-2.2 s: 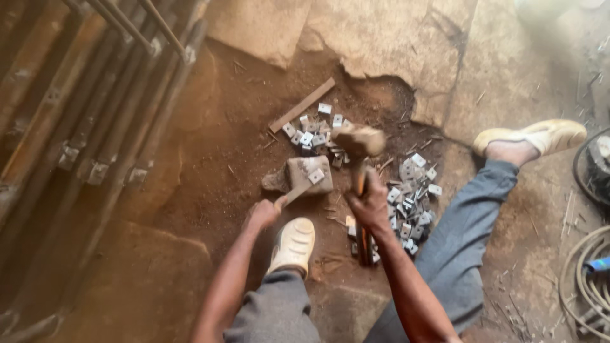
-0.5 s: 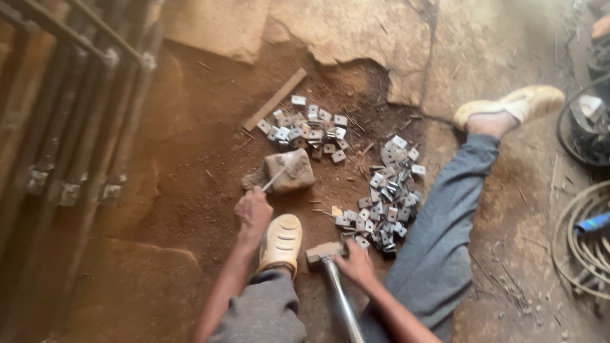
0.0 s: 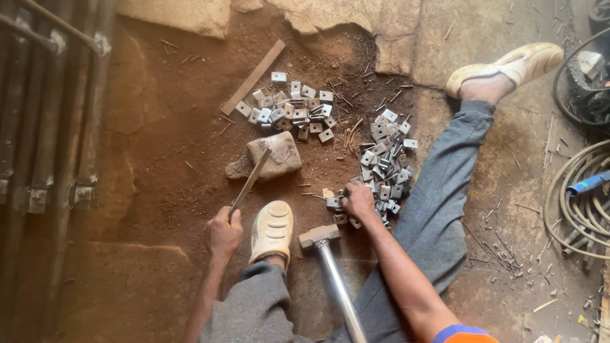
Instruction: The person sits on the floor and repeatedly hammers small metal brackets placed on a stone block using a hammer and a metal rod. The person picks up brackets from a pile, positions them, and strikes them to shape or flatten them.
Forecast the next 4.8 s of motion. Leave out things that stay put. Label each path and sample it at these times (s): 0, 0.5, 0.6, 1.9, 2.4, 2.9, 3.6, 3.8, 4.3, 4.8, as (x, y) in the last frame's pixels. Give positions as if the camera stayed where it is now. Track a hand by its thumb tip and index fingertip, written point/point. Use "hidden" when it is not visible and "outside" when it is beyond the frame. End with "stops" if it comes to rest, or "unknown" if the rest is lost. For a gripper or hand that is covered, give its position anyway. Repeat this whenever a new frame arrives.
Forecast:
sledgehammer with metal handle: (332, 269) (332, 269) (332, 269) (332, 269) (332, 233) (351, 140) (333, 143) (303, 148) (300, 162) (317, 144)
flat metal bar tool: (250, 182) (251, 182) (245, 180) (259, 171) stops
small metal bracket with hole: (344, 195) (302, 162) (285, 154) (278, 153) stops
left hand: (238, 211)/(235, 212) (239, 208)/(235, 213) (236, 208)/(232, 214) (245, 179)/(233, 196) stops
right hand: (345, 198)/(347, 191) (299, 166)/(303, 159) (285, 157)/(285, 147) (307, 189)/(309, 182) (327, 246)/(330, 237) (317, 144)/(328, 136) (312, 150)/(313, 151) (301, 165)/(308, 145) (299, 170)/(301, 156) (303, 155)/(311, 150)

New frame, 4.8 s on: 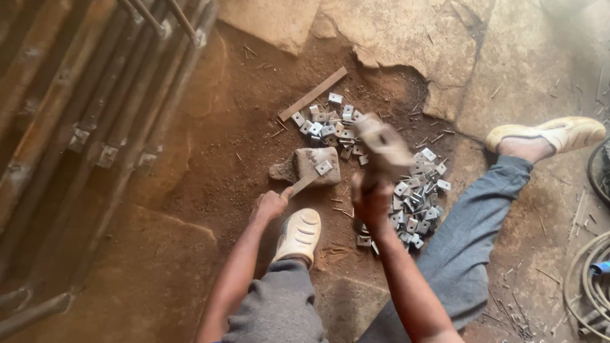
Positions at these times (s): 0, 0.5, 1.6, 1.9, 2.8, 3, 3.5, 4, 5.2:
sledgehammer with metal handle: (376, 171) (385, 171) (357, 272) (349, 292) stops
flat metal bar tool: (303, 183) (302, 184) (305, 186) (305, 171) (291, 200) (292, 200) (288, 192) (289, 192) (299, 189)
small metal bracket with hole: (324, 168) (324, 168) (326, 168) (330, 149) hidden hidden hidden hidden hidden
small metal bracket with hole: hidden hidden hidden hidden (358, 230) (365, 221) (322, 171) (321, 168) (321, 174)
left hand: (291, 188)/(277, 200) (291, 188)/(277, 199) (294, 195)/(286, 203) (290, 187)/(285, 191) (274, 224)/(271, 230) (274, 223)/(271, 229) (272, 216)/(268, 220) (274, 210)/(268, 223) (286, 192)/(273, 209)
right hand: (357, 179)/(367, 176) (361, 184)/(374, 178) (349, 284)/(351, 274) (346, 289)/(359, 273) (354, 236)/(359, 229) (357, 223)/(362, 217) (328, 171)/(332, 169) (325, 173)/(327, 170) (346, 253)/(362, 243)

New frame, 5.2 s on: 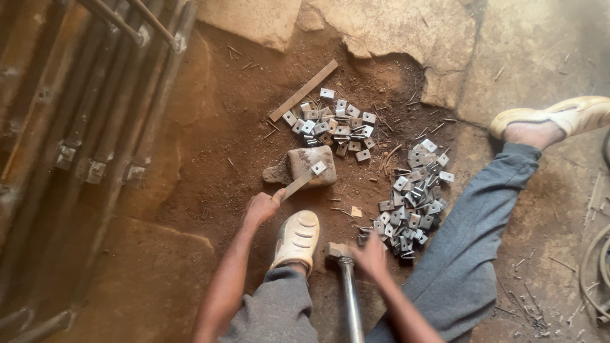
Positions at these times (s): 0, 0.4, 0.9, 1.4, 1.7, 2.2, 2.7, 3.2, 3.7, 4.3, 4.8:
sledgehammer with metal handle: (349, 284) (355, 254) (450, 178) (415, 139) (346, 176) (384, 160) (381, 157) (381, 151) (369, 167) (374, 161) (356, 167)
right hand: (348, 246)/(365, 235) (344, 268)/(350, 261) (375, 174)/(386, 169) (386, 163)/(404, 154) (351, 175)/(354, 162) (358, 163)/(368, 159) (361, 176)/(376, 162) (366, 174)/(379, 157) (361, 184)/(374, 164) (365, 182)/(377, 162) (355, 184)/(364, 158)

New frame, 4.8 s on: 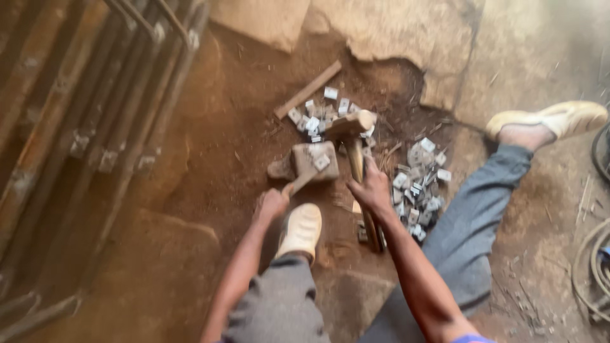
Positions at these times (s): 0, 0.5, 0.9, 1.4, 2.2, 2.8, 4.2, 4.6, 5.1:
sledgehammer with metal handle: (356, 162) (358, 196) (360, 281) (352, 281) (352, 281) (352, 281) (352, 281) (353, 277) (400, 204)
flat metal bar tool: (301, 180) (302, 177) (308, 166) (298, 175) (293, 195) (282, 190) (297, 177) stops
small metal bracket with hole: (321, 161) (323, 157) (332, 145) hidden hidden hidden hidden hidden hidden
small metal bracket with hole: hidden hidden hidden hidden (398, 200) (320, 166) stops
left hand: (291, 184)/(279, 197) (292, 185)/(280, 197) (293, 183)/(287, 186) (283, 195)/(279, 199) (279, 218)/(276, 217) (266, 211)/(263, 220) (283, 181)/(271, 200) (288, 181)/(275, 196) (288, 183)/(274, 195)
right hand: (354, 181)/(364, 156) (352, 214)/(363, 195) (349, 287)/(362, 266) (365, 246)/(374, 234) (388, 201)/(394, 189) (327, 168)/(328, 163) (319, 161)/(314, 161) (344, 256)/(357, 249) (382, 221)/(391, 214)

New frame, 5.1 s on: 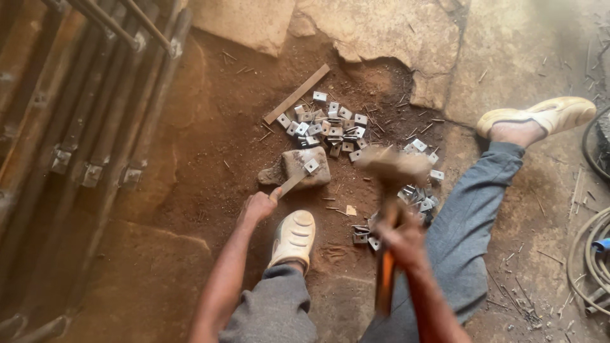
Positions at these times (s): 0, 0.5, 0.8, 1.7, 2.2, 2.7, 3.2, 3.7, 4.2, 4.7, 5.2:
sledgehammer with metal handle: (390, 210) (335, 176) (409, 132) (353, 167) (375, 153) (378, 145) (352, 164) (335, 168) (337, 195) (351, 287) (342, 285)
flat metal bar tool: (293, 181) (289, 175) (291, 179) (292, 178) (292, 175) (292, 176) (291, 177) (289, 173) (291, 178) (300, 163) (296, 181)
small metal bracket with hole: (312, 166) (308, 158) (310, 161) (310, 160) (309, 158) (309, 159) (310, 158) (308, 154) (308, 158) (315, 137) hidden
left hand: (280, 187)/(266, 199) (280, 185)/(268, 197) (280, 184)/(268, 197) (281, 184)/(268, 197) (281, 184)/(269, 197) (280, 183)/(268, 196) (281, 183)/(268, 196) (280, 184)/(268, 197) (280, 183)/(269, 195) (287, 193)/(282, 194) (279, 207)/(277, 211)
right hand: (374, 224)/(383, 217) (333, 175)/(338, 169) (382, 148)/(396, 142) (343, 169)/(342, 167) (348, 161)/(361, 150) (354, 161)/(369, 154) (345, 176)/(353, 165) (333, 183)/(343, 166) (336, 211)/(344, 191) (346, 295)/(358, 278) (374, 231)/(389, 212)

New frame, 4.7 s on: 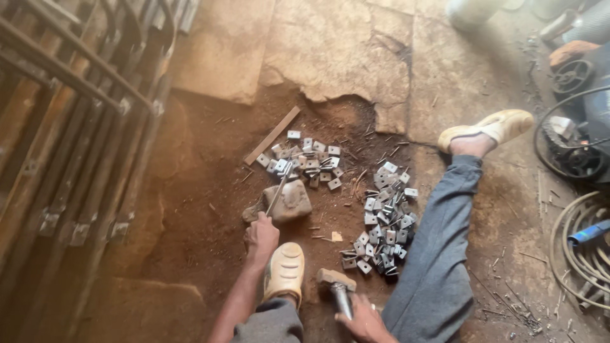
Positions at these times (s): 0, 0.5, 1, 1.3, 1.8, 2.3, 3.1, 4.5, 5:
sledgehammer with metal handle: (343, 305) (334, 304) (334, 304) (334, 304) (334, 304) (334, 304) (334, 304) (406, 172) (321, 184)
flat metal bar tool: (278, 192) (276, 209) (278, 217) (277, 216) (265, 215) (260, 217) (274, 212) (277, 210) (277, 206)
small metal bracket with hole: hidden hidden (368, 220) (366, 225) (319, 209) (295, 196) (290, 194) (293, 192) (291, 185)
left hand: (269, 222)/(265, 224) (262, 237)/(261, 241) (264, 244)/(262, 248) (265, 242)/(262, 246) (255, 242)/(252, 245) (250, 242)/(248, 252) (260, 219)/(252, 240) (268, 218)/(258, 236) (270, 218)/(260, 232)
right hand: (341, 317)/(350, 297) (358, 247)/(369, 227) (365, 228)/(369, 214) (365, 231)/(371, 225) (323, 201)/(324, 200) (302, 194)/(301, 191) (294, 201)/(290, 194) (371, 193)/(381, 191) (321, 203)/(323, 190)

